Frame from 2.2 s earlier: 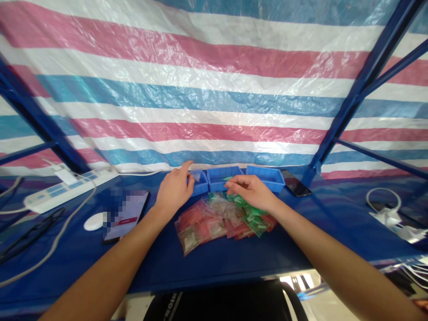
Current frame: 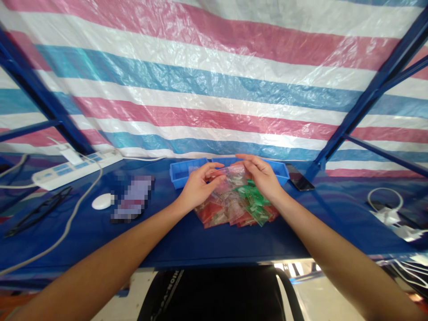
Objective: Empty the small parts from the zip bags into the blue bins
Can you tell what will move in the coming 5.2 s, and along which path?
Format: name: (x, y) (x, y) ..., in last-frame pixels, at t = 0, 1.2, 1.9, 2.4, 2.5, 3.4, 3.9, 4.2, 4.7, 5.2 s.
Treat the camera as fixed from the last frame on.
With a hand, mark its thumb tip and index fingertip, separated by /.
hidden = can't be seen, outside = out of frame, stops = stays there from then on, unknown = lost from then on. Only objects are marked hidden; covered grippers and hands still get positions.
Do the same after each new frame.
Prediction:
pink zip bag of small parts: (233, 173) (264, 150) (262, 165) (259, 167) (258, 165) (261, 168) (264, 171) stops
small clear zip bag: hidden hidden hidden hidden hidden (220, 193) (224, 180) (225, 180) (228, 181) (229, 182)
left hand: (227, 179)/(224, 168) (224, 176)/(222, 165) (226, 181)/(226, 171) (228, 185)/(230, 179) (228, 185)/(230, 180) (230, 195)/(235, 193) (227, 182)/(228, 176) (229, 183)/(229, 176) (230, 184)/(227, 173) (229, 188)/(229, 175)
right hand: (245, 162)/(236, 158) (271, 149)/(277, 137) (265, 159)/(270, 163) (262, 160)/(268, 168) (260, 164)/(265, 171) (256, 161)/(254, 162) (231, 189)/(228, 179) (230, 188)/(228, 180) (230, 183)/(230, 179) (232, 187)/(232, 181)

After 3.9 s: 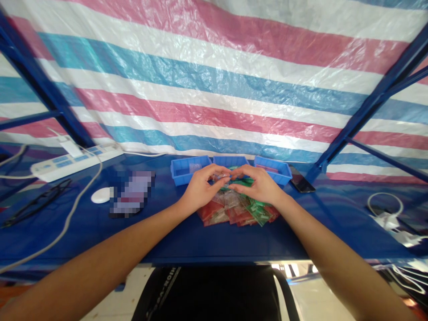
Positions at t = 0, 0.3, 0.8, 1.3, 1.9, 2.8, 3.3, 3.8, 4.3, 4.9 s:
small clear zip bag: (225, 178) (227, 179) (230, 179) (230, 180) (228, 182) (232, 176) (230, 176) (234, 174) (231, 175) (227, 168)
left hand: (229, 180)/(230, 174) (231, 181)/(231, 174) (232, 182)/(229, 172) (230, 187)/(231, 174) (227, 189)/(229, 169) (229, 181)/(231, 177) (230, 181)/(229, 183) (232, 185)/(236, 176) (232, 181)/(231, 176) (217, 171)/(222, 170)
right hand: (232, 188)/(230, 178) (232, 186)/(230, 178) (232, 182)/(232, 178) (234, 185)/(234, 180) (231, 187)/(229, 178) (238, 169)/(233, 169) (234, 180)/(233, 174) (237, 172)/(238, 168) (236, 175)/(231, 176) (239, 168)/(238, 171)

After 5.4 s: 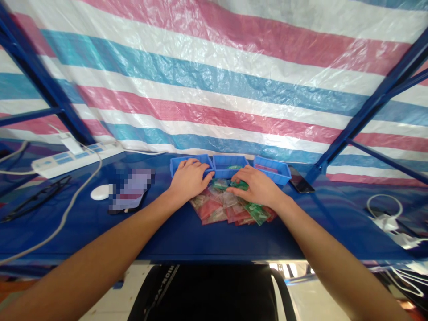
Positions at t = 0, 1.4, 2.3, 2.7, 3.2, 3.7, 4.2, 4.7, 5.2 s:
small clear zip bag: hidden (227, 179) (228, 178) (228, 173) (225, 175) (229, 173) (233, 173) (228, 174) (227, 175)
left hand: (214, 174)/(210, 169) (229, 179)/(230, 170) (228, 186)/(227, 172) (229, 181)/(226, 166) (227, 172)/(229, 165) (229, 178)/(227, 180) (233, 184)/(233, 172) (229, 179)/(230, 173) (225, 183)/(229, 163)
right hand: (230, 191)/(232, 185) (231, 181)/(229, 174) (229, 184)/(229, 175) (232, 179)/(229, 168) (231, 181)/(227, 178) (233, 176)/(233, 172) (233, 175)/(236, 175) (231, 181)/(229, 177) (230, 181)/(230, 171)

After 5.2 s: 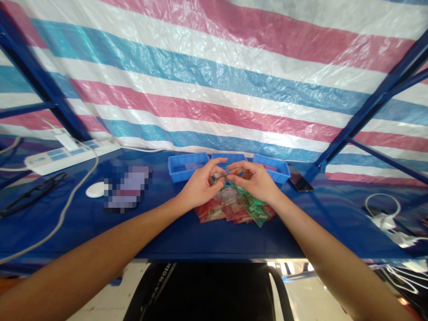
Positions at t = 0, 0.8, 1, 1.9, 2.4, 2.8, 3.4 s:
small clear zip bag: (225, 173) (230, 170) (226, 170) (213, 167) hidden hidden hidden
small clear zip bag: hidden hidden hidden hidden (228, 190) (227, 178) (228, 174)
left hand: (223, 181)/(227, 161) (231, 183)/(229, 170) (227, 177)/(225, 172) (210, 167)/(213, 162) (207, 166)/(202, 165) (225, 176)/(228, 168) (226, 177)/(229, 171)
right hand: (229, 179)/(228, 169) (230, 176)/(232, 169) (231, 174)/(229, 170) (232, 174)/(230, 170) (226, 199)/(224, 190) (231, 179)/(229, 170) (230, 178)/(229, 174)

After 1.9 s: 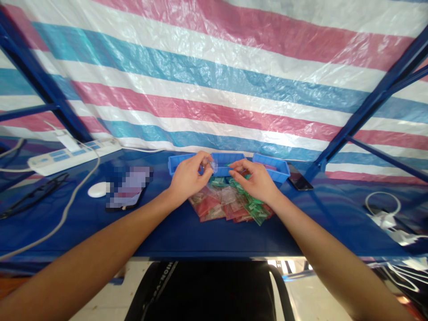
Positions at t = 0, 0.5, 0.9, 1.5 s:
small clear zip bag: hidden (227, 189) (226, 177) (227, 174)
left hand: (209, 167)/(212, 161) (207, 165)/(202, 165) (224, 176)/(227, 167) (225, 176)/(228, 170)
right hand: (231, 173)/(229, 170) (226, 198)/(224, 189) (230, 178)/(228, 169) (229, 177)/(229, 174)

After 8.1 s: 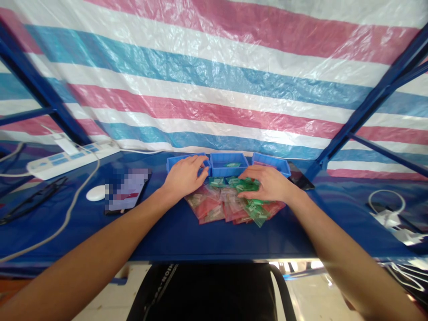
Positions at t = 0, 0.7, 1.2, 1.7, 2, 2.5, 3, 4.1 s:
green zip bag of small parts: (243, 185) (245, 186) (237, 175) (231, 177) (232, 176) (242, 174) (234, 178) (230, 182)
left hand: (207, 169)/(210, 160) (214, 172)/(218, 167) (229, 182)/(232, 168) (229, 184)/(229, 168) (227, 185)/(228, 167) (232, 192)/(241, 177) (228, 183)/(235, 177) (229, 185)/(231, 177)
right hand: (242, 196)/(240, 182) (242, 190)/(236, 188) (241, 171)/(240, 167) (235, 183)/(232, 169) (234, 186)/(229, 172) (239, 184)/(236, 164) (238, 185)/(233, 171) (234, 188)/(232, 179)

